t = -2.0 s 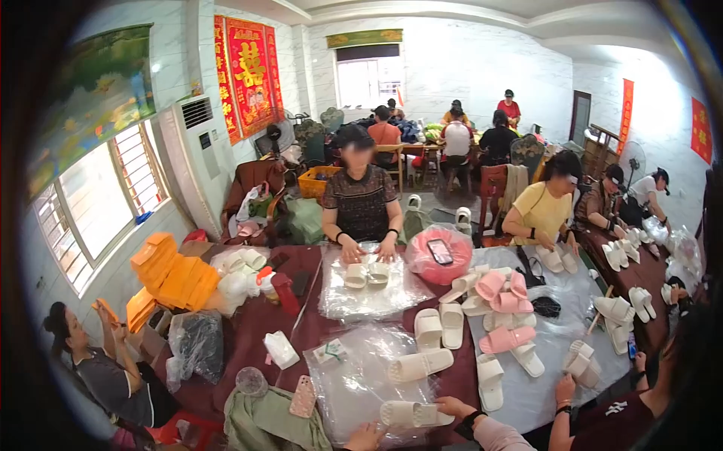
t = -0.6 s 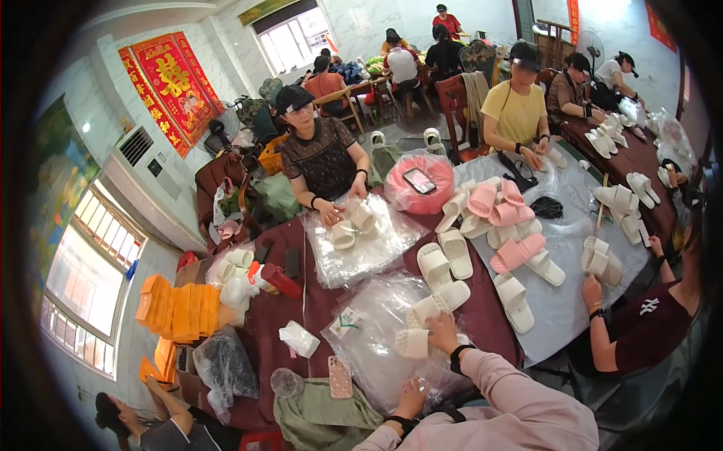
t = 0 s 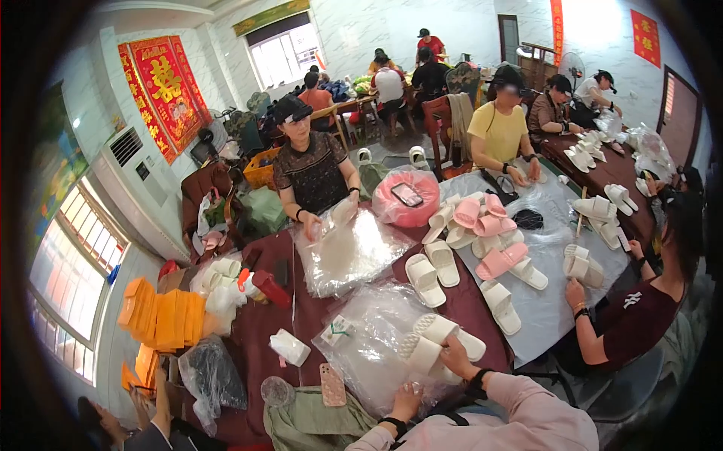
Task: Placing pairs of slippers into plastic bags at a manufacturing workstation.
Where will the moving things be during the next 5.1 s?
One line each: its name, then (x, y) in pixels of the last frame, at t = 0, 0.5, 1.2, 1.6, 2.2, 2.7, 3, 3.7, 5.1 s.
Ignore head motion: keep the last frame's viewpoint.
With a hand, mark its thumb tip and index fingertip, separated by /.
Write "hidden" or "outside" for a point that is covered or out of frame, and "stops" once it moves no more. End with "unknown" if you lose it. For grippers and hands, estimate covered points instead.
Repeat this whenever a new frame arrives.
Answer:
cream slipper: (427, 357) (448, 365) (446, 356) (439, 378) (452, 381) (435, 377) (414, 362) (422, 355) (462, 375)
cream slipper: (450, 336) (474, 341) (464, 335) (471, 376) (460, 353) (447, 349) (441, 339) (445, 328) (474, 360)
clear plastic bag: (376, 344) (376, 344) (376, 344) (391, 344) (388, 343) (394, 339) (399, 342) (423, 344) (458, 367)
left hand: (415, 399)/(421, 386) (420, 399)/(418, 386) (405, 398)/(401, 389) (405, 380)/(404, 371) (416, 364)/(415, 348) (425, 366)/(426, 346) (445, 369)/(454, 349) (430, 379)/(423, 355) (447, 361)/(449, 359)
right hand: (441, 349)/(444, 344) (464, 359)/(481, 349) (457, 347)/(455, 345) (463, 373)/(453, 373) (459, 366)/(457, 361) (425, 371)/(428, 365) (428, 363)/(427, 357) (438, 349)/(439, 340) (490, 393)/(473, 376)

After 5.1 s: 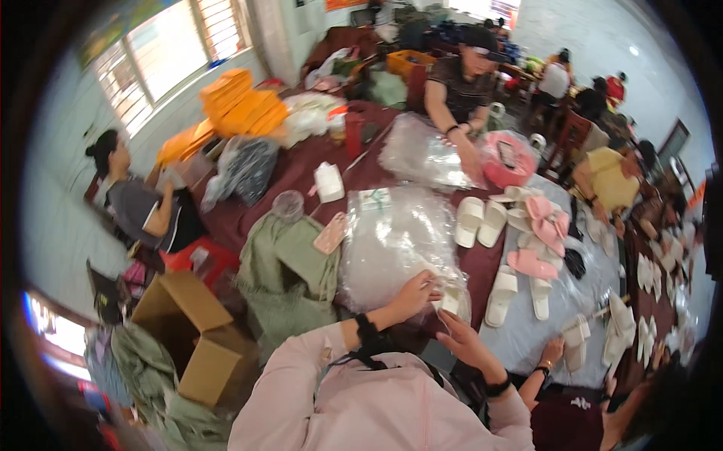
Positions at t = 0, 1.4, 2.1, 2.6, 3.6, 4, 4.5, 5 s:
cream slipper: (435, 302) (307, 278) (277, 290) hidden hidden hidden hidden hidden
cream slipper: (454, 300) (313, 271) (281, 289) hidden hidden hidden hidden hidden
clear plastic bag: (438, 293) (335, 283) (279, 291) hidden hidden hidden hidden hidden
green woven sack: (288, 276) (277, 275) (283, 276) (301, 264) hidden hidden hidden hidden
left hand: (435, 281)/(438, 282) (343, 336)/(338, 325) (312, 343)/(316, 334) (324, 331)/(328, 319) (387, 300)/(396, 285) (383, 294)/(386, 284) (377, 302)/(384, 288) (378, 305)/(388, 287)
right hand: (439, 336)/(442, 310) (356, 290)/(350, 277) (294, 308)/(292, 301) (362, 298)/(364, 293) (463, 319)/(476, 316) (480, 305)/(501, 306) (479, 303)/(496, 302) (486, 313)/(502, 308)

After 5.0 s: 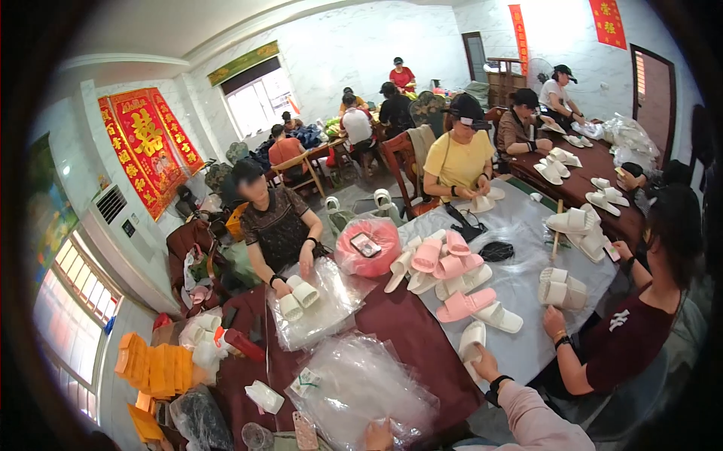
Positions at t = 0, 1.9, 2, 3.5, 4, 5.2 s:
cream slipper: (472, 347) (457, 365) (458, 362) (423, 428) (423, 392) (378, 419)
cream slipper: (498, 317) (483, 356) (485, 354) (448, 414) (445, 391) (402, 401)
clear plastic bag: (361, 389) (361, 389) (361, 389) (424, 384) (426, 380) (387, 385)
left hand: (393, 438)/(384, 421) outside/(395, 434) (397, 449)/(396, 433) (391, 411)/(395, 406) (406, 415)/(413, 406) (360, 407)/(364, 403)
right hand: (470, 364)/(477, 346) (462, 374)/(465, 367) (464, 370)/(467, 362) (434, 418)/(433, 415) (416, 408)/(417, 402) (393, 410)/(386, 403)

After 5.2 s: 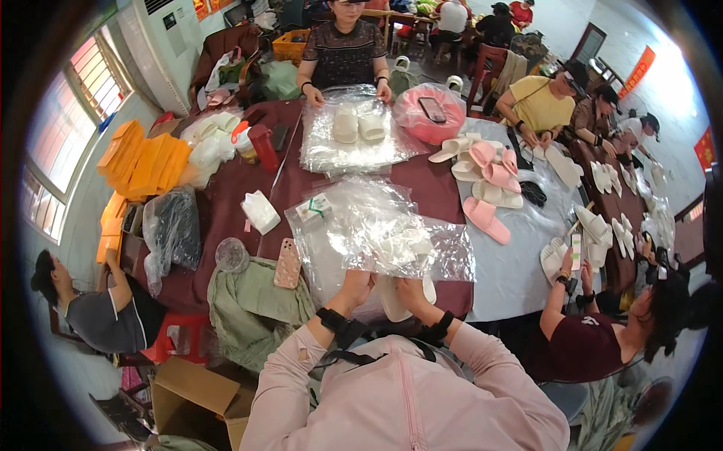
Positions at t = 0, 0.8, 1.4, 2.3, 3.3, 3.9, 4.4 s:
cream slipper: (387, 276) (409, 269) (416, 268) (451, 239) (400, 266) (350, 326) (249, 351)
cream slipper: (417, 268) (439, 273) (437, 265) (461, 234) (376, 234) (334, 282) (254, 342)
clear plastic bag: (407, 246) (435, 253) (427, 262) (454, 231) (403, 247) (360, 299) (249, 350)
green woven sack: (258, 310) (258, 310) (258, 310) (258, 310) (258, 310) (270, 319) (263, 315)
left hand: (373, 256)/(377, 254) (400, 275)/(399, 278) (398, 264)/(399, 268) (387, 207)/(387, 215) (293, 320)/(297, 316) (314, 355)/(313, 351) (325, 381)/(324, 378)
right hand: (397, 275)/(393, 264) (411, 268)/(416, 263) (430, 270)/(434, 265) (536, 229)/(525, 240) (435, 272)/(429, 260) (368, 323)/(377, 304) (279, 354)/(268, 337)

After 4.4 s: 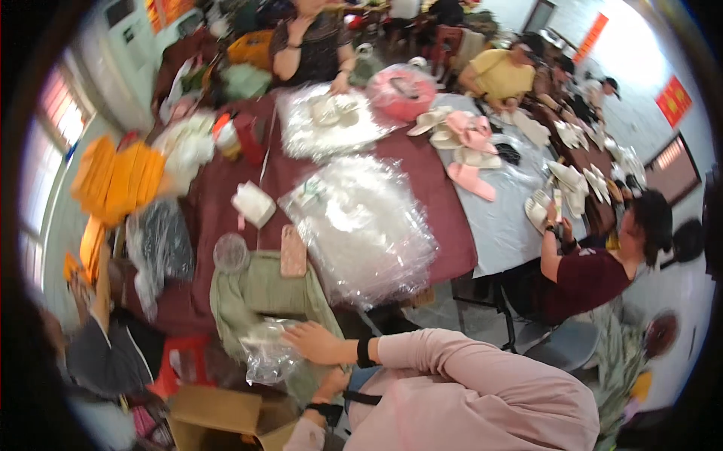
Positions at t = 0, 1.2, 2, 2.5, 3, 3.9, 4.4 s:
pink slipper: (471, 182) (471, 182) (471, 182) (471, 182) (474, 185) (459, 206) (459, 206)
green woven sack: (271, 316) hidden (259, 307) stops
left hand: (351, 370)/(348, 368) (366, 260)/(355, 249) (342, 254)/(324, 238) (358, 253)/(341, 232) (378, 246)/(368, 215) (363, 254)/(343, 238) (373, 260)/(347, 237)
right hand: (304, 349)/(289, 333) (397, 253)/(394, 231) (408, 245)/(423, 226) (415, 234)/(416, 235) (473, 190)/(485, 194) (464, 146)/(475, 145) (465, 146)/(464, 147)

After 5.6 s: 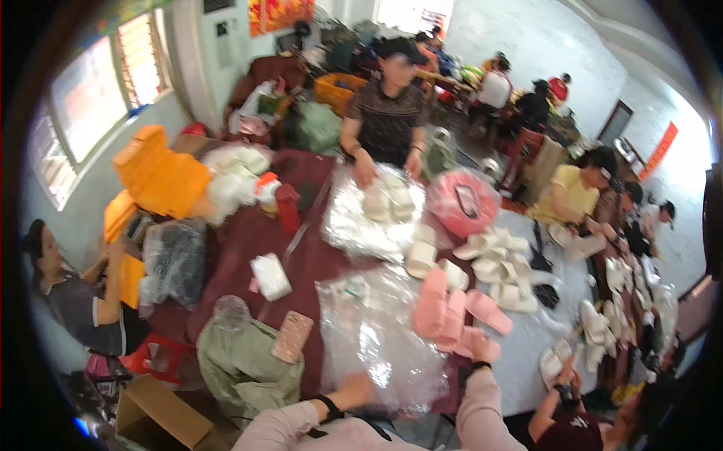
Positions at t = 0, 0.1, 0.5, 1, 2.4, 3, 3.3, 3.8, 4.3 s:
pink slipper: (474, 345) (479, 361) (498, 370) (454, 379) (464, 395) (458, 411) (442, 419) (437, 422) (433, 402)
pink slipper: (452, 321) (452, 321) (452, 321) (421, 362) (477, 361) (448, 386) (436, 394) (433, 397) (449, 377)
left hand: (379, 389)/(377, 383) (380, 390)/(387, 380) (388, 376)/(395, 366) (380, 381)/(379, 367) (415, 362)/(421, 351) (394, 384)/(407, 372) (396, 384)/(404, 365) (400, 365)/(409, 357) (408, 368)/(423, 358)
right hand: (485, 343)/(493, 344) (485, 362)/(488, 359) (490, 346)/(494, 337) (459, 369)/(460, 353) (488, 375)/(477, 374) (441, 394)/(446, 398) (433, 399)/(435, 403) (434, 399)/(433, 404) (449, 379)/(442, 379)

